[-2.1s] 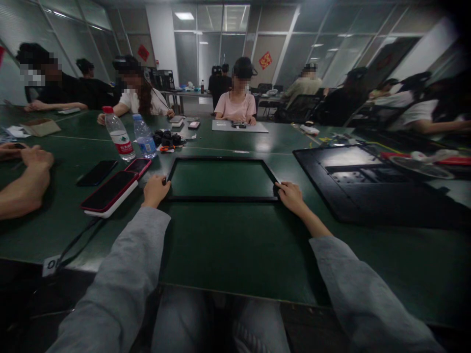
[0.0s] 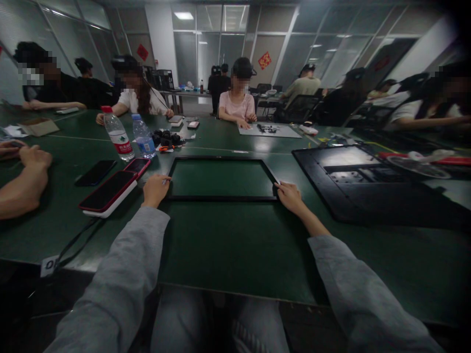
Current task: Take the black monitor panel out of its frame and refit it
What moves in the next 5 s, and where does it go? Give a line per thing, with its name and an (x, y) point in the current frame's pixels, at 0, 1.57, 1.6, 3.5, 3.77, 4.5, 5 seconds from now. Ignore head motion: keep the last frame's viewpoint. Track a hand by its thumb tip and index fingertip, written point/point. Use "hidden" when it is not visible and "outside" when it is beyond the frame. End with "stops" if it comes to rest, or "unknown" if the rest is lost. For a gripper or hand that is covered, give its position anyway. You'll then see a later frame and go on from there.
black rectangular monitor frame: (222, 177) (222, 176) (222, 176) (220, 98) (228, 111) (230, 167) (227, 170)
black monitor panel: (363, 181) (363, 181) (363, 181) (300, 166) (247, 169) (227, 173) (227, 173)
left hand: (168, 181)/(170, 179) (189, 187)/(187, 184) (189, 188)/(187, 184) (177, 165)/(173, 172) (181, 169)/(176, 173) (188, 189)/(181, 185) (186, 195)/(178, 190)
right hand: (279, 189)/(274, 185) (281, 189)/(275, 184) (281, 189)/(276, 184) (297, 185)/(314, 175) (276, 189)/(282, 174) (288, 184)/(288, 177) (286, 189)/(285, 177)

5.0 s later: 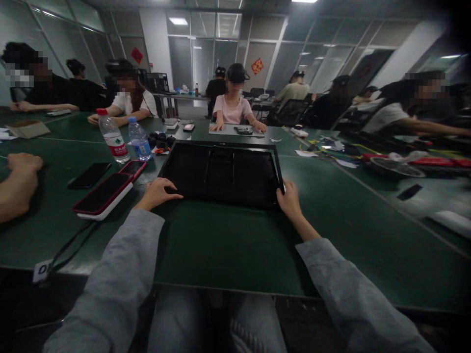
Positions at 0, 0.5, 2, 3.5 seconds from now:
left hand: (183, 196)/(175, 192) (169, 179)/(163, 173) (199, 181)/(194, 170) (196, 183)/(194, 173)
right hand: (279, 189)/(278, 177) (277, 187)/(278, 178) (235, 181)/(240, 172) (243, 184)/(238, 173)

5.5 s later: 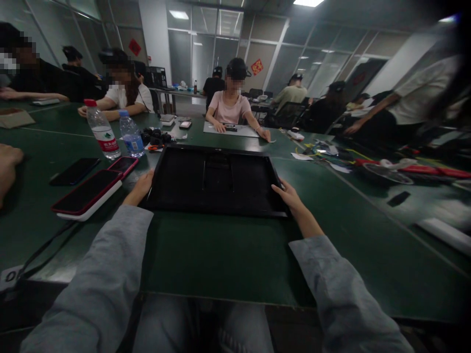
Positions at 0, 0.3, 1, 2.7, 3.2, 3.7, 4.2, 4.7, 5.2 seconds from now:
black rectangular monitor frame: (216, 179) (217, 179) (218, 178) (363, 188) (312, 149) (236, 155) (218, 175) (217, 175) (217, 179)
black monitor panel: (216, 180) (217, 180) (218, 179) (351, 189) stops
right hand: (271, 185)/(273, 177) (271, 185)/(272, 175) (272, 187)/(275, 174) (335, 186)/(359, 168) (313, 182)/(336, 165) (298, 177)/(319, 162) (271, 187)/(275, 183) (271, 187)/(270, 180) (270, 189)/(269, 183)

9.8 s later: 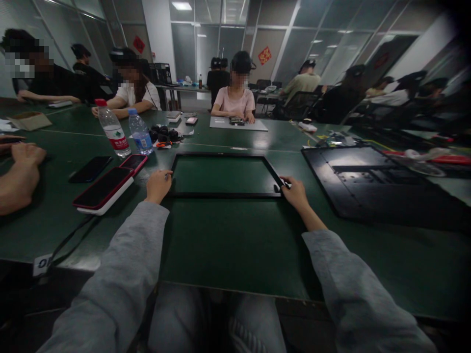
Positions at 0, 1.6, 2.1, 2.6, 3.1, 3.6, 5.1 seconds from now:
black rectangular monitor frame: (224, 175) (228, 172) (235, 151) (228, 140) (244, 142) (236, 164) (224, 169)
black monitor panel: (371, 181) (371, 181) (336, 173) (297, 164) (227, 172) stops
left hand: (170, 176)/(172, 173) (189, 189)/(182, 186) (187, 180)/(180, 179) (185, 174)/(177, 174) (186, 177)/(178, 174) (190, 186)/(183, 181) (167, 174)/(165, 174)
right hand: (283, 187)/(278, 178) (339, 190)/(347, 170) unknown

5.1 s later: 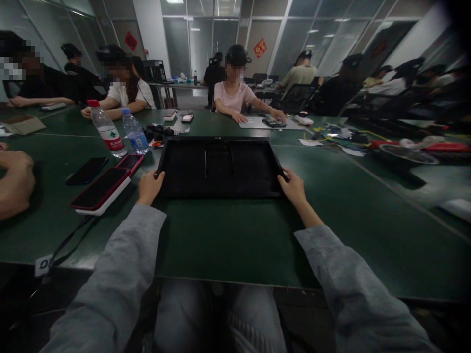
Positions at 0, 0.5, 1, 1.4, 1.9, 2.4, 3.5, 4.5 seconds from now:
right hand: (278, 176)/(280, 167) (276, 176)/(277, 170) (279, 176)/(280, 169) (276, 175)/(277, 168) (277, 173)/(278, 168) (280, 171)/(278, 170) (282, 173)/(287, 161) (302, 171)/(314, 159)

